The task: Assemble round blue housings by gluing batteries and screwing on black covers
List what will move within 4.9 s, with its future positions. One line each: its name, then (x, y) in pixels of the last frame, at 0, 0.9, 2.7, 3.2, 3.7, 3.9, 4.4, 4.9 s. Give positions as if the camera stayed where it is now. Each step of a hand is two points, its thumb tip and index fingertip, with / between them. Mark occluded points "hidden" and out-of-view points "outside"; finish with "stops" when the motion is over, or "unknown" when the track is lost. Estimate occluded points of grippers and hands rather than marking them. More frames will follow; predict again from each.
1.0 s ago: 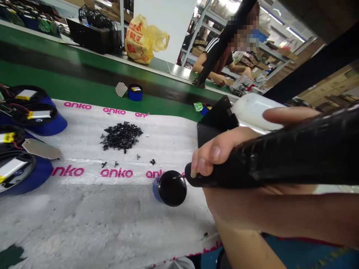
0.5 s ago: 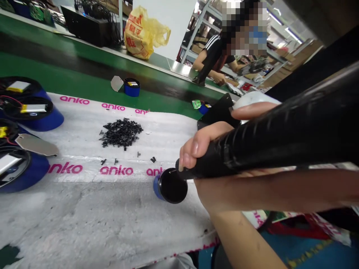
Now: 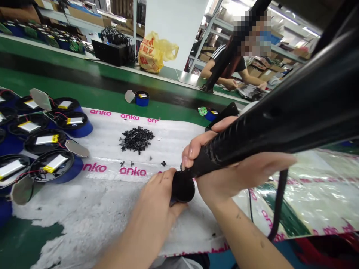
black electric screwdriver: (264, 127) hidden hidden hidden (183, 140) (192, 152) stops
blue housing with black cover: (182, 187) (182, 180) (186, 178) (156, 99) (128, 83) (127, 82) (123, 79) (123, 79)
blue housing with battery and circuit board: (142, 99) (142, 99) (142, 99) (142, 99) (142, 99) (146, 100) (182, 196) (185, 198)
left hand: (180, 201)/(177, 173) (182, 187)/(192, 169) (196, 201)/(196, 168) (159, 111)/(155, 103) (138, 86)/(136, 80) (154, 107)/(154, 98) (185, 220)/(194, 177) (184, 221)/(191, 187)

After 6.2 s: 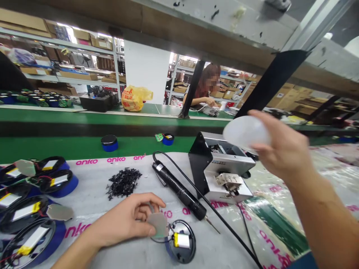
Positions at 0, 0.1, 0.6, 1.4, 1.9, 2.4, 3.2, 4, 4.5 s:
blue housing with battery and circuit board: (181, 241) (181, 242) (171, 235) (173, 235) (173, 234) (175, 235) (175, 237) stops
white glue bottle: (247, 134) (223, 144) (229, 144) stops
small black plastic piece: hidden hidden hidden hidden (136, 181) (153, 196) (154, 199) (154, 201) (153, 202)
left hand: (156, 238)/(165, 212) (159, 233)/(162, 208) (158, 199)/(160, 193) (139, 179)/(143, 181) (136, 179)/(143, 179) (152, 188)/(152, 191) (156, 205)/(155, 205) (159, 197)/(157, 201) (159, 196)/(159, 199)
right hand: (242, 141)/(238, 120) (230, 141)/(222, 128) (167, 198)/(161, 183) (172, 216)/(161, 206) (170, 211)/(159, 204) (170, 218)/(162, 202) (169, 222)/(160, 209) (168, 218)/(158, 208) (168, 219)/(159, 207)

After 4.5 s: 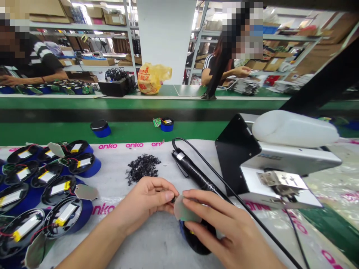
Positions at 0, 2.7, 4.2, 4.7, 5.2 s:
blue housing with battery and circuit board: (197, 235) (194, 227) (197, 228) stops
round black cover: hidden hidden hidden (308, 169) (319, 258)
left hand: (182, 193)/(181, 195) (205, 229)/(206, 218) (206, 227)/(198, 208) unknown

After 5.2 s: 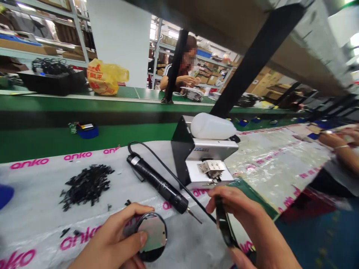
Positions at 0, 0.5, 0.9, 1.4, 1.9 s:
blue housing with battery and circuit board: (146, 237) (147, 238) (144, 239) (133, 245) (134, 243)
round black cover: (224, 222) (174, 236) (169, 243) (148, 239) (142, 242)
right hand: (232, 242)/(220, 200) (176, 240)/(167, 211) (172, 249)/(160, 215) (153, 254)/(136, 221) (162, 244)/(145, 211)

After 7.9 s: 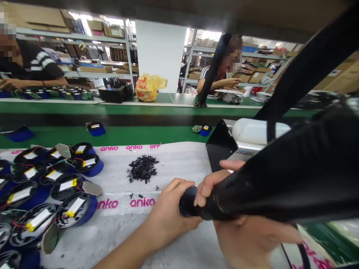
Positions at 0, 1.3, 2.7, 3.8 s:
black electric screwdriver: (280, 183) (187, 171) (204, 188) (204, 188)
blue housing with battery and circuit board: (189, 203) (123, 132) stops
white glue bottle: (259, 132) (259, 132) hidden (323, 115)
round black cover: (192, 201) (121, 128) stops
blue housing with battery and circuit board: (205, 131) (219, 118) (196, 205) (208, 204)
left hand: (198, 219)/(200, 199) (209, 124)/(205, 119) (200, 238)/(207, 204) (170, 220)/(184, 196)

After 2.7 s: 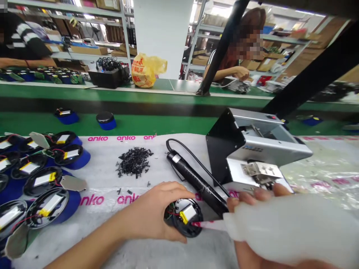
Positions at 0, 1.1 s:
blue housing with battery and circuit board: (186, 217) (203, 233)
left hand: (191, 242)/(202, 205) (159, 221)/(176, 194)

